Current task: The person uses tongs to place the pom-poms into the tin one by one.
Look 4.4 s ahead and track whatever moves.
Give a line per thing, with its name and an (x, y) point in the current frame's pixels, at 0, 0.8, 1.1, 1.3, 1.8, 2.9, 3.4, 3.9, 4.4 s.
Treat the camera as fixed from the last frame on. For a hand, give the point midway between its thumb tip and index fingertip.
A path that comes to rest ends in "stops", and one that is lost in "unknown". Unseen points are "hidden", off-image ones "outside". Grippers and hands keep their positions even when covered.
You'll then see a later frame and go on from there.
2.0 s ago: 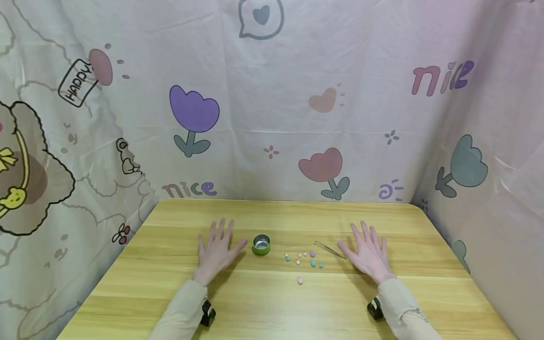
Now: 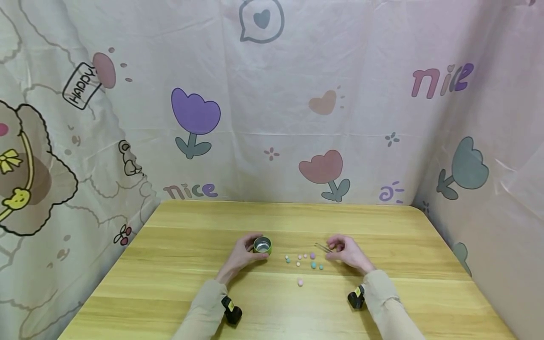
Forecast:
small metal tongs: (327, 249) (326, 249) (326, 249) (326, 249) (326, 249) (331, 247) (336, 258) (334, 264) (334, 264)
right hand: (322, 253) (323, 255) (323, 255) (322, 254) (323, 254) (327, 252) (331, 262) (331, 270) (329, 271)

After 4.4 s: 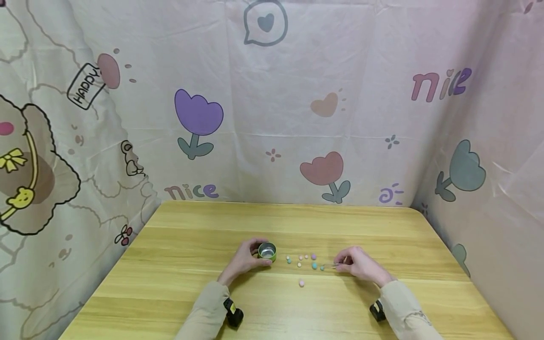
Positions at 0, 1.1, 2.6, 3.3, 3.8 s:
small metal tongs: (335, 264) (332, 261) (287, 240) stops
small teal pom-pom: (322, 268) (321, 265) (275, 245) (271, 246) hidden
right hand: (331, 271) (329, 266) (283, 246) stops

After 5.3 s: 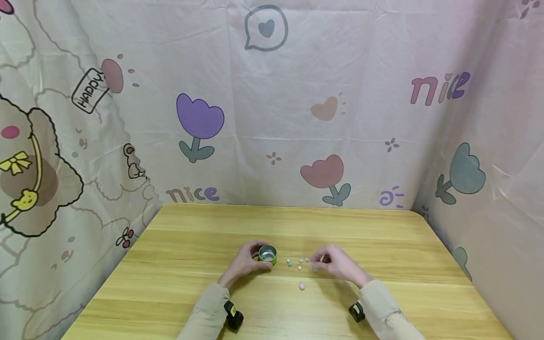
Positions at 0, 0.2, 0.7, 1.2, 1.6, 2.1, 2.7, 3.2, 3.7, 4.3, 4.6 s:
small metal tongs: (312, 263) (314, 264) (313, 277) (313, 279) (313, 280) (312, 281) (313, 280) (312, 274) (308, 263) (300, 250) (296, 247)
large pink pom-pom: (302, 286) (302, 286) (302, 286) (302, 286) (302, 288) (302, 289) (302, 288) (300, 281) (295, 269) (287, 255) (283, 252)
right hand: (308, 269) (309, 272) (311, 281) (310, 285) (310, 288) (310, 289) (310, 287) (309, 279) (305, 270) (296, 257) (292, 252)

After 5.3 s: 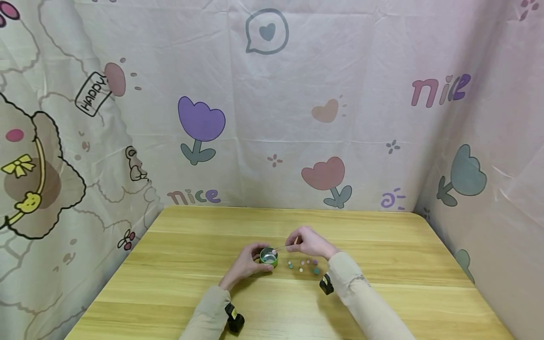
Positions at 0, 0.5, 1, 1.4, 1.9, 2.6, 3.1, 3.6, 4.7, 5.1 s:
small metal tongs: (286, 246) (285, 245) (283, 245) (284, 246) (291, 248) (304, 254) (311, 256) (316, 259) (328, 266) (328, 268)
right hand: (281, 252) (278, 251) (278, 251) (279, 251) (285, 253) (299, 259) (308, 262) (312, 267) (323, 271) (323, 273)

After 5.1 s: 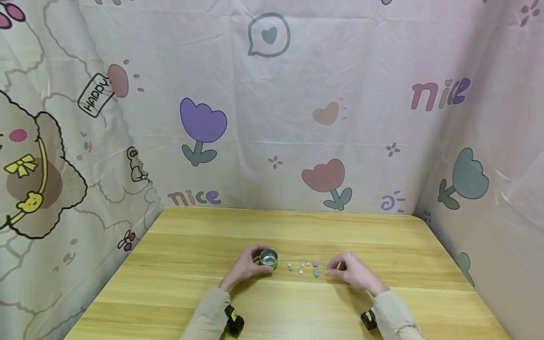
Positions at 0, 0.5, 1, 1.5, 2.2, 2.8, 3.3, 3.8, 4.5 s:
small metal tongs: (328, 270) (328, 271) (327, 270) (326, 271) (327, 270) (324, 266) (318, 261) (308, 256) (294, 253)
large teal pom-pom: (316, 274) (316, 274) (316, 274) (315, 274) (315, 273) (312, 269) (306, 263) (296, 259) (283, 256)
right hand: (323, 275) (324, 277) (323, 276) (323, 276) (322, 275) (320, 271) (313, 267) (303, 261) (289, 258)

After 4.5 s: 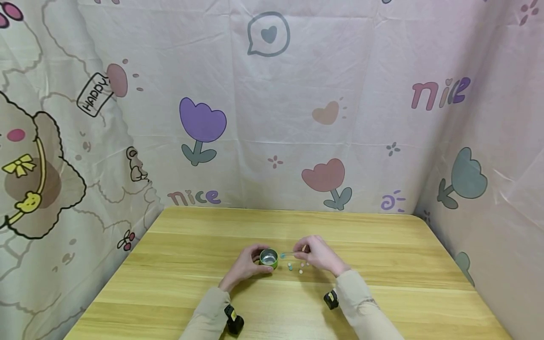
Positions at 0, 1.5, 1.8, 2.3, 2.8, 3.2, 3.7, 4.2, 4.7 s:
small metal tongs: (294, 253) (284, 251) (287, 252) (295, 254) (306, 253) (319, 252) (326, 255) (328, 259) (327, 260)
right hand: (288, 258) (279, 256) (281, 257) (290, 259) (302, 258) (313, 256) (320, 259) (323, 263) (324, 265)

